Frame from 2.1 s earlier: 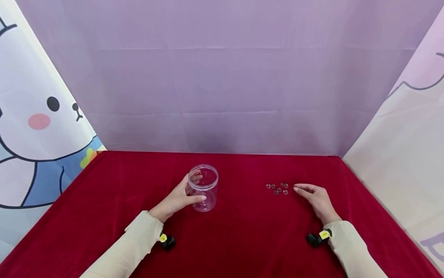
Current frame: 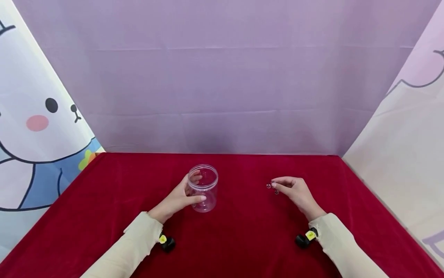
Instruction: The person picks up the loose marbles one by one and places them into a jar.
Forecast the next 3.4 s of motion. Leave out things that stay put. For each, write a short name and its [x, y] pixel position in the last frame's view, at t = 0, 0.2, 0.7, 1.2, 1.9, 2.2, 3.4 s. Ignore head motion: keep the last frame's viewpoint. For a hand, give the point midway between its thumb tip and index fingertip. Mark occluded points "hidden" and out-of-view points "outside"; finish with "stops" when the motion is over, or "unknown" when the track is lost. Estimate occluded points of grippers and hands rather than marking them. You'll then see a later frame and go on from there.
clear glass marble: [273, 182] [269, 181] [260, 177] [252, 177] [243, 176] [240, 174] [220, 166]
right hand: [271, 183] [267, 183] [258, 179] [250, 177] [240, 177] [237, 175] [218, 167]

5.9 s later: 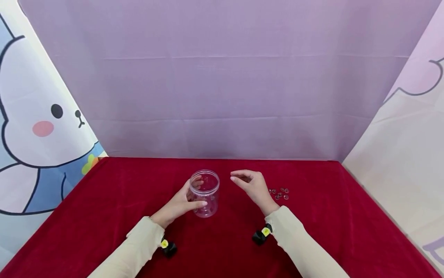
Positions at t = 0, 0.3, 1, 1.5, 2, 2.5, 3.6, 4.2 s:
right hand: [230, 177] [237, 176] [255, 179] [263, 179] [272, 179] [279, 178] [288, 181] [287, 185]

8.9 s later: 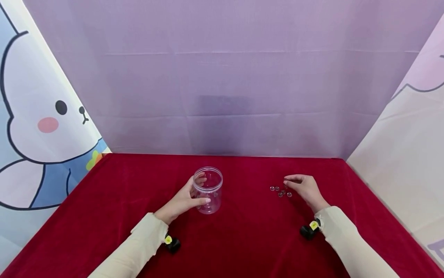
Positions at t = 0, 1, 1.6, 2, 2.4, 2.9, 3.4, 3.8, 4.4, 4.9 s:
clear glass marble: [285, 180] [274, 179] [269, 181] [267, 180] [264, 180] [258, 179] [252, 179] [247, 177] [240, 176] [236, 174]
right hand: [284, 181] [273, 179] [267, 182] [265, 182] [262, 181] [257, 180] [250, 180] [245, 179] [237, 177] [233, 176]

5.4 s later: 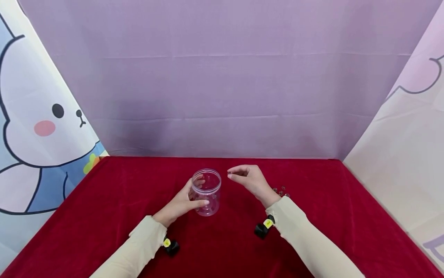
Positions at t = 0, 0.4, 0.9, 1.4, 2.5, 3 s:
clear glass marble: [229, 173] [224, 171] [219, 173] [216, 174] hidden hidden
right hand: [226, 174] [221, 173] [216, 174] stops

